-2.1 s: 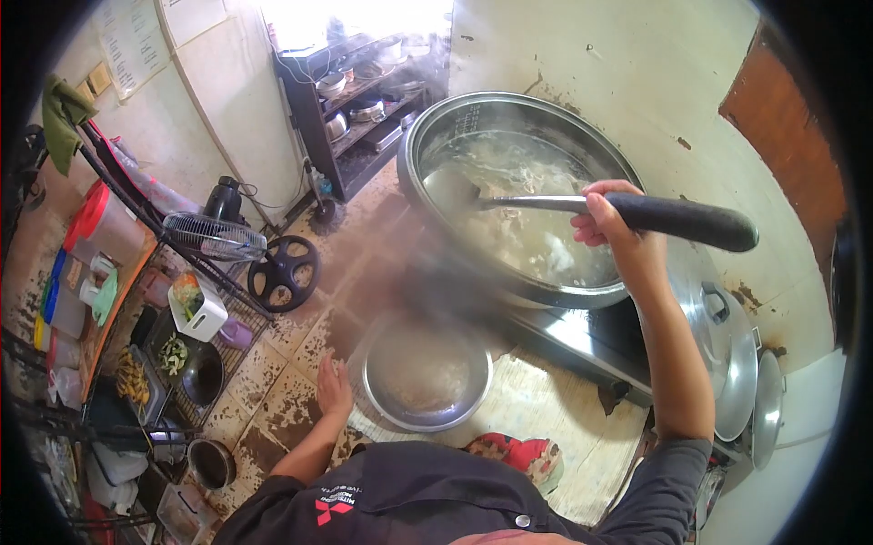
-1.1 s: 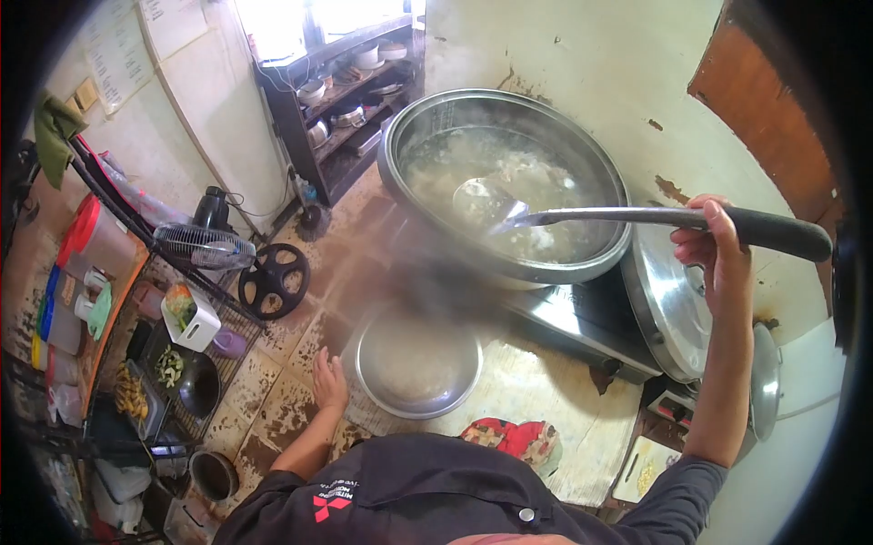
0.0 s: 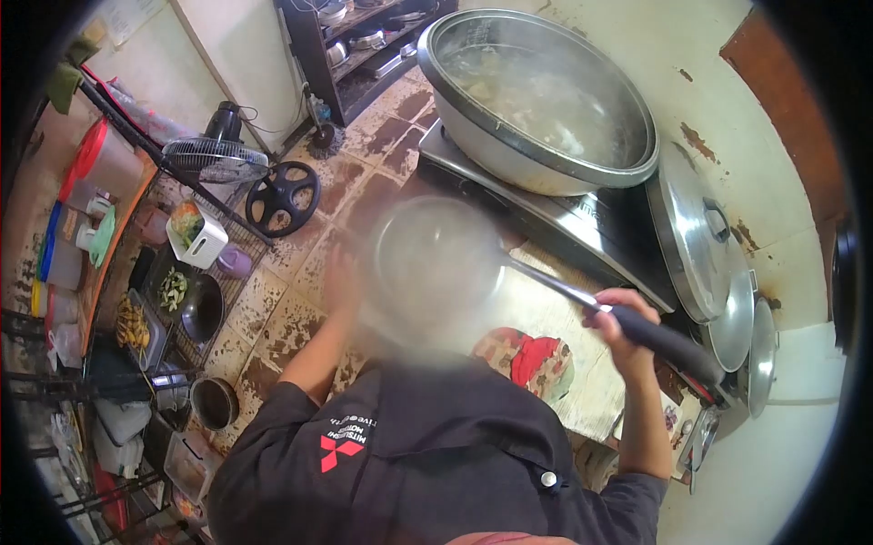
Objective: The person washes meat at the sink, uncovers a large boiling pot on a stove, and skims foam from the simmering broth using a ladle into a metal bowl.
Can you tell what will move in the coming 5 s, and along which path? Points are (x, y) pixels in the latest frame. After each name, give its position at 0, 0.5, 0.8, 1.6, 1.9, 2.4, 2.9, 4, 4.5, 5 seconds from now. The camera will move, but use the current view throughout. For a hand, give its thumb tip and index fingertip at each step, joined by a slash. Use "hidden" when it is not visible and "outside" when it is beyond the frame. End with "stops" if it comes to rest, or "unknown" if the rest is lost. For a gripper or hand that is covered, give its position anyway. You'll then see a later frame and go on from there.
metal ladle with black handle: (566, 290) (625, 294) (695, 167) (604, 83) (619, 99) (635, 118) (619, 40) (671, 90) (683, 123) (687, 128)
right hand: (602, 315)/(601, 300) (675, 319)/(670, 303) (790, 241)/(777, 222) (613, 99)/(613, 88) (636, 118)/(632, 109) (659, 145)/(655, 131) (628, 43)/(627, 42) (691, 90)/(690, 91) (719, 135)/(715, 133) (720, 138)/(718, 137)

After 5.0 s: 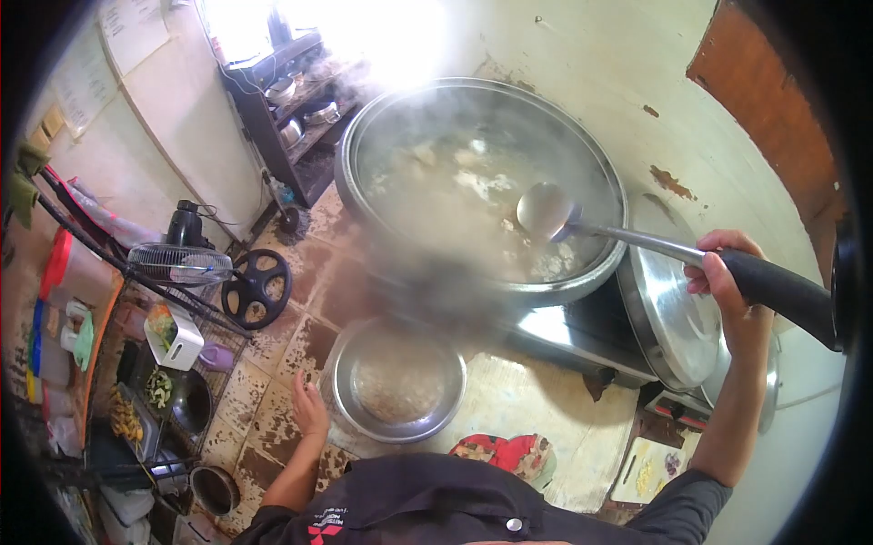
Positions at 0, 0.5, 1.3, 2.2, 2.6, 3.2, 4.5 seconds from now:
metal ladle with black handle: (662, 245) (633, 227) (669, 203) (621, 226) (597, 211) (557, 175) (643, 236)
right hand: (708, 257)/(704, 249) (650, 237)/(655, 227) (722, 163)/(712, 168) (697, 187)/(680, 193) (667, 177)/(650, 182) (605, 150)/(590, 154) (704, 228)/(690, 227)

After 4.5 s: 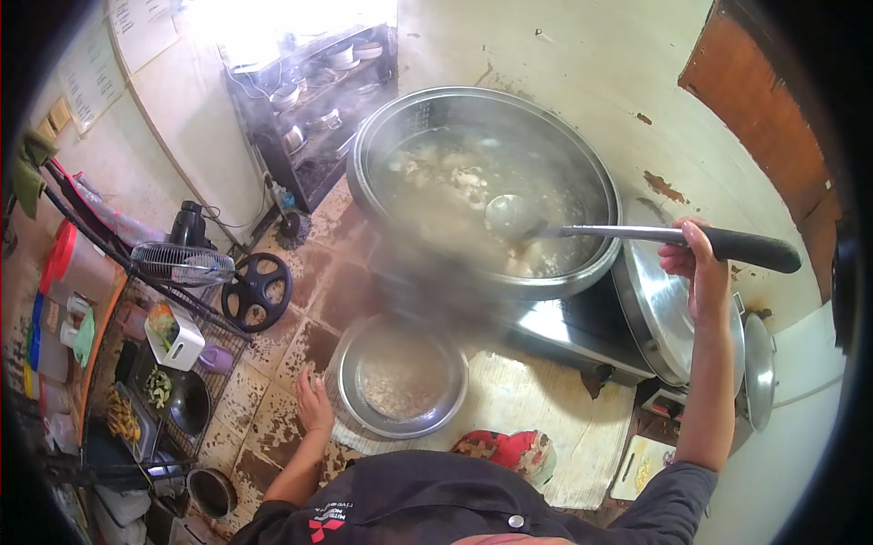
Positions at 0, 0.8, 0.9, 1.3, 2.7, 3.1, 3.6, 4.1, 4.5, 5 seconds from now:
metal ladle with black handle: (634, 232) (616, 240) (630, 234) (660, 250) (635, 337) (497, 157) (437, 135) (460, 129) (479, 127) (635, 236)
left hand: (318, 381)/(306, 369) (316, 382)/(304, 370) (316, 383)/(304, 371) (312, 385)/(301, 373) (297, 383)/(297, 372) stops
right hand: (690, 222)/(678, 222) (687, 227)/(670, 226) (705, 225)/(685, 222) (809, 261)/(779, 243) (789, 373)/(766, 351) (503, 122)/(520, 130) (444, 98)/(464, 117) (478, 97)/(486, 118) (512, 91)/(517, 111) (801, 220)/(755, 207)

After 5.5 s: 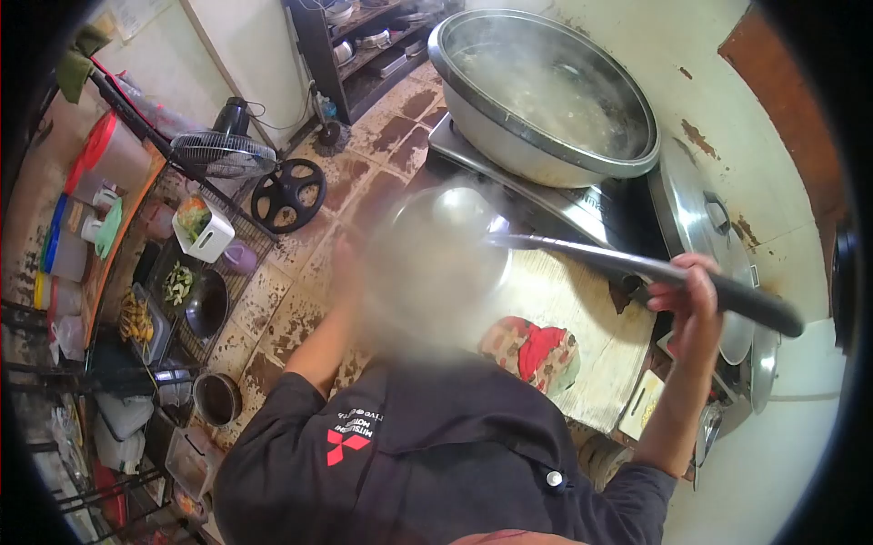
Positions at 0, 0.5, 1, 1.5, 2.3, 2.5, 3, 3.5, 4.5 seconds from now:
metal ladle with black handle: (600, 255) (554, 314) (700, 126) (620, 102) (635, 124) (619, 107) (619, 106) (649, 99) (613, 78)
right hand: (696, 269)/(679, 257) (577, 360)/(582, 342) (741, 184)/(744, 166) (628, 116)/(628, 104) (670, 164)/(660, 142) (648, 147)/(637, 129) (640, 141)/(633, 132) (674, 90)/(670, 95) (643, 70)/(632, 75)

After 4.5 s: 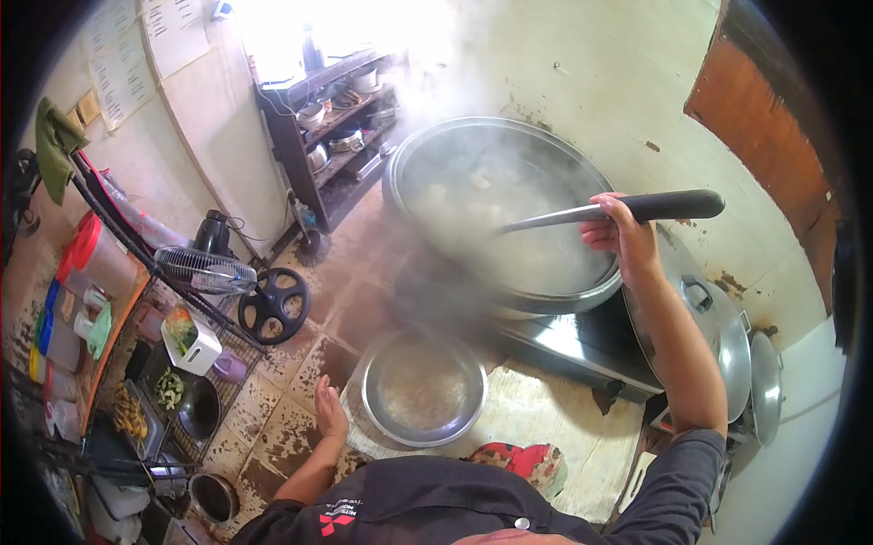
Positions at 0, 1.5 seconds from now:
metal ladle with black handle: (573, 214) (650, 275)
right hand: (606, 198)/(594, 202) (676, 342)/(678, 324)

